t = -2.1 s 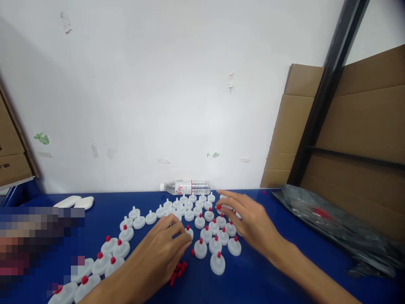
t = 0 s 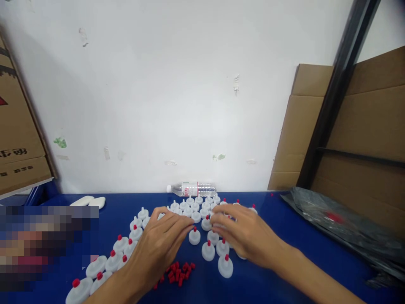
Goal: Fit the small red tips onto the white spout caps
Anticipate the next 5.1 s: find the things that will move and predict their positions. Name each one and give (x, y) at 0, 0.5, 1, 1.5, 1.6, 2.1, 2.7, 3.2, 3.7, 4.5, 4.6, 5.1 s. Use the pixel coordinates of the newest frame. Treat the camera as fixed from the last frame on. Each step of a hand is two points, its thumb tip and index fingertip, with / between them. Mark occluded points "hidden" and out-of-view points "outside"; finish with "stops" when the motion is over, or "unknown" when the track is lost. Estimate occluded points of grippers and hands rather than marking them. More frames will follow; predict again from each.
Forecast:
white spout cap: (218, 220) (210, 242) (210, 243) (209, 249) (209, 248) (225, 208) (242, 200) (240, 203) stops
white spout cap: hidden hidden hidden (175, 223) (175, 223) (175, 223) (175, 223) (175, 225) (176, 225) (208, 242) (209, 239) (215, 227)
small red tip: hidden (200, 238) (199, 238) (199, 247) (200, 246) (217, 204) hidden hidden hidden (241, 198) stops
left hand: (187, 225)/(196, 225) (190, 239)/(203, 241) (193, 238)/(202, 238) (188, 246)/(196, 262) (188, 246)/(196, 263) (167, 223)/(189, 212) (157, 225)/(186, 218) (162, 224)/(184, 223) (172, 220)/(180, 222) (195, 238)/(203, 237) (196, 238)/(202, 230) (191, 260)/(197, 267)
right hand: (217, 226)/(211, 223) (213, 249)/(210, 254) (211, 250)/(212, 257) (208, 256)/(209, 266) (206, 256)/(210, 267) (231, 215)/(217, 214) (238, 207)/(237, 198) (238, 196)/(236, 198) (235, 200)/(229, 204) (206, 250)/(204, 237) (207, 247)/(206, 234) (212, 235)/(210, 221)

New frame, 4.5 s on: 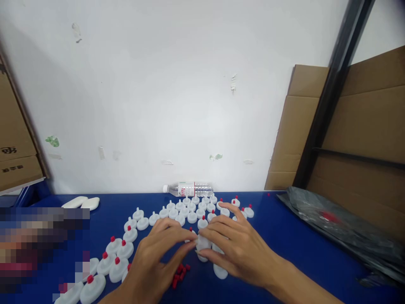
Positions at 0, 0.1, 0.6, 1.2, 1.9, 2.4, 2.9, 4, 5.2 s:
white spout cap: (202, 242) (203, 239) (209, 227) (209, 232) (208, 244) (205, 246) (203, 249) (179, 235) hidden
white spout cap: (180, 220) (180, 220) (180, 220) (180, 220) (180, 220) (180, 220) (180, 220) hidden (198, 231)
left hand: (189, 239)/(197, 237) (190, 238)/(196, 231) (186, 261)/(191, 268) (185, 263)/(193, 265) (186, 248)/(202, 233) (191, 246)/(195, 250) (189, 245)/(193, 257) (175, 232)/(189, 215) (172, 247)/(198, 224)
right hand: (200, 251)/(199, 237) (201, 248)/(201, 234) (207, 235)/(205, 221) (206, 242)/(203, 228) (203, 250)/(201, 236) (202, 259)/(198, 236) (203, 262)/(199, 235) (197, 273)/(193, 277) (196, 257)/(201, 217)

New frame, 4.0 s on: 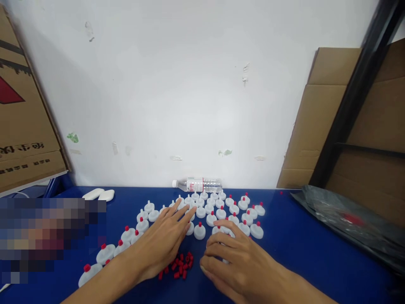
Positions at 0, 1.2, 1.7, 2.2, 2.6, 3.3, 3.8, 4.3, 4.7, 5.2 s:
white spout cap: hidden (208, 226) (217, 228) (217, 231) (217, 233) (216, 234) (215, 234) (215, 234) (214, 241) (213, 248)
small red tip: hidden hidden hidden hidden hidden hidden (200, 226) (207, 233) (205, 236) (204, 241)
left hand: (184, 225)/(197, 210) (181, 239)/(208, 219) (196, 242)/(203, 239) (192, 260)/(193, 264) (191, 257)/(192, 259) (189, 247)/(186, 254) (194, 227)/(198, 230) (203, 233)/(208, 236) (199, 237)/(206, 243) (195, 245)/(201, 261)
right hand: (207, 266)/(203, 269) (206, 251)/(210, 212) (213, 233)/(214, 222) (213, 237)/(212, 227) (212, 239)/(211, 229) (211, 241)/(210, 230) (213, 241)/(206, 226) (213, 242)/(206, 226) (210, 248)/(206, 232) (209, 255)/(203, 242)

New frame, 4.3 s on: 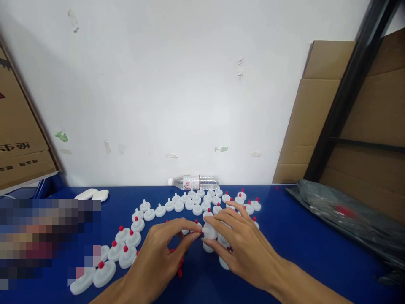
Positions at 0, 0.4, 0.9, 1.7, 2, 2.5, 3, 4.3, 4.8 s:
white spout cap: (209, 231) (209, 239) (207, 246) (203, 252) (222, 216) (264, 198) hidden (262, 224) (262, 224)
white spout cap: hidden hidden hidden hidden hidden hidden hidden (196, 216) (187, 210)
small red tip: (200, 232) (198, 234) (198, 240) (206, 221) (209, 213) (258, 193) hidden (268, 217) (268, 217)
left hand: (197, 231)/(203, 234) (194, 235)/(201, 241) (190, 243)/(196, 259) (194, 244)/(198, 259) (192, 226)/(192, 238) (189, 251)/(187, 251) (189, 239)/(190, 246) (180, 216)/(188, 216) (181, 215)/(187, 210)
right hand: (208, 240)/(201, 224) (205, 245)/(201, 230) (204, 253)/(198, 240) (201, 257)/(198, 244) (222, 213)/(214, 206) (261, 194)/(264, 196) (234, 197)/(235, 199) (192, 230)/(189, 219) (186, 223)/(183, 207)

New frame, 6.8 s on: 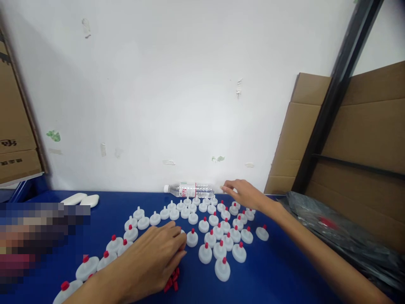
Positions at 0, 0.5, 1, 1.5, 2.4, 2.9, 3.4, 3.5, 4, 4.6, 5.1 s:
white spout cap: (212, 209) (213, 208) (198, 219) (190, 222) (215, 204) hidden hidden hidden hidden hidden hidden
white spout cap: hidden hidden hidden hidden hidden (216, 200) (220, 195) (214, 195) (198, 218) (189, 220) (220, 192)
small red tip: hidden hidden hidden hidden hidden hidden (185, 229) (185, 224) (187, 217) (182, 220) (213, 187)
left hand: (180, 249)/(179, 257) (177, 227)/(190, 225) (181, 225)/(189, 219) (179, 224)/(184, 223) (186, 256)/(181, 262) (183, 265)/(179, 276) (182, 231)/(188, 233) (181, 226)/(188, 224) (180, 222)/(189, 217) (177, 219)/(187, 221) (185, 246)/(187, 257)
right hand: (226, 198)/(225, 191) (209, 207)/(216, 209) (198, 235)/(191, 220) (205, 230)/(180, 224) (210, 203)/(214, 210) (214, 206)/(213, 197) (212, 199)/(212, 193) (209, 200)/(208, 197) (194, 230)/(190, 221) (201, 222)/(189, 235) (215, 197)/(212, 192)

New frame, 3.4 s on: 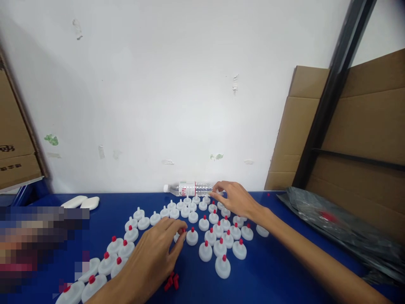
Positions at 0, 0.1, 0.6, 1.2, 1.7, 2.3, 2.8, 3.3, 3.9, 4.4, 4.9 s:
white spout cap: (220, 193) (213, 194) (197, 217) (187, 220) (219, 190) (220, 203) hidden hidden hidden hidden hidden
white spout cap: (203, 205) (203, 205) (203, 205) (203, 205) (203, 205) (203, 205) (205, 206) (207, 200) (192, 219) (190, 214) (187, 221)
small red tip: (184, 229) (183, 223) (185, 217) (180, 220) (212, 185) hidden hidden hidden hidden hidden hidden
left hand: (181, 231)/(187, 232) (180, 226)/(186, 224) (178, 222)/(187, 217) (175, 219)/(185, 221) (184, 245)/(186, 256) (177, 266)/(176, 275) (174, 280)/(179, 281) (185, 272)/(187, 275) (184, 218)/(187, 219) (180, 217)/(185, 218) (177, 223)/(182, 237)
right hand: (211, 197)/(212, 191) (208, 199)/(207, 196) (193, 229)/(188, 220) (200, 221)/(187, 234) (214, 195)/(211, 191) (215, 205)/(213, 197) (204, 211)/(200, 209) (204, 207)/(204, 198) (196, 230)/(190, 226) (201, 226)/(191, 227) (208, 234)/(190, 239)

